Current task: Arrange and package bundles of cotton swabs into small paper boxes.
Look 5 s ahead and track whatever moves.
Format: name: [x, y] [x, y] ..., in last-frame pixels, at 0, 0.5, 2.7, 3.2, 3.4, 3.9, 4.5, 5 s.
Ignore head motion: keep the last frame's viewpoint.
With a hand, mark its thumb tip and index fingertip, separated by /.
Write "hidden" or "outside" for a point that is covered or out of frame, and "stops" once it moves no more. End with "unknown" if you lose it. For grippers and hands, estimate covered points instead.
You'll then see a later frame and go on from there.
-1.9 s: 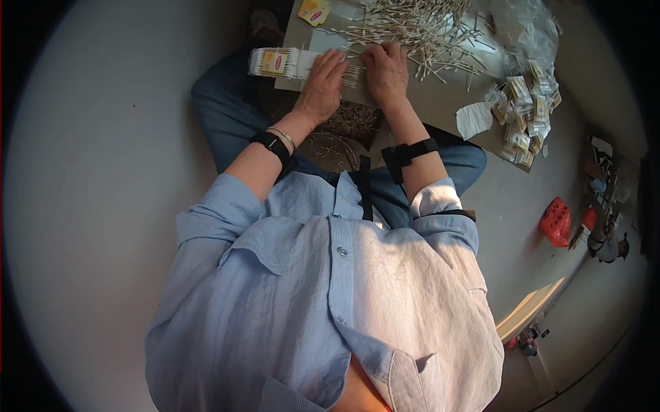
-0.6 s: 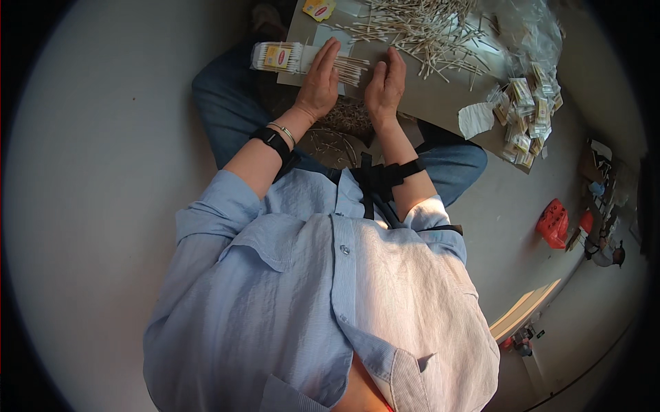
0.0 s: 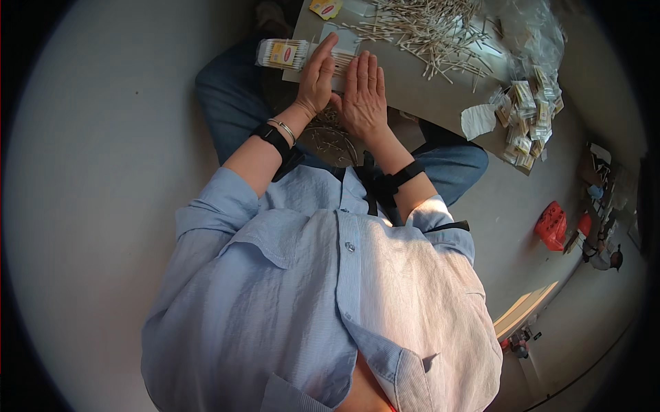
right hand: [330, 93]/[358, 59] [326, 98]/[351, 58] [367, 66]/[386, 45] [338, 72]/[369, 45] [335, 74]/[363, 44] [330, 84]/[357, 50] stops

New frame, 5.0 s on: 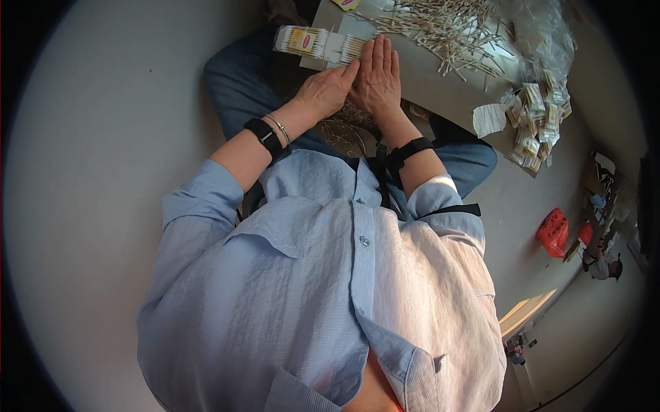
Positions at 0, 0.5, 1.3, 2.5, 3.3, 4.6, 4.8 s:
left hand: [340, 87]/[355, 61] [344, 85]/[353, 57] [346, 81]/[353, 54] [350, 77]/[356, 46] [349, 70]/[355, 45] [365, 17]/[361, 12] [353, 29]/[350, 27]

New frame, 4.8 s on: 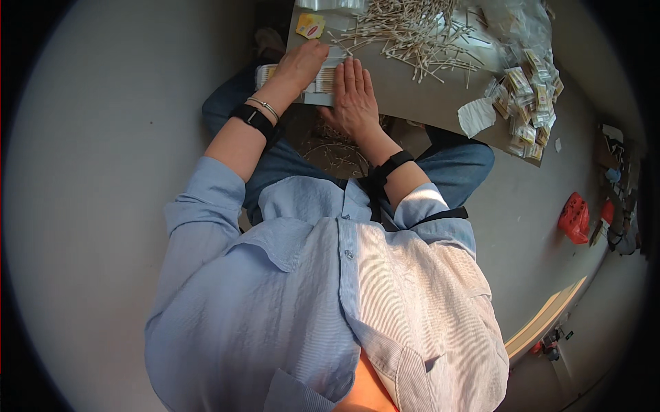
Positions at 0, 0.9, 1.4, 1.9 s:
left hand: [325, 57]/[322, 54] [321, 71]/[326, 53] [329, 69]/[335, 59] [323, 73]/[329, 59]

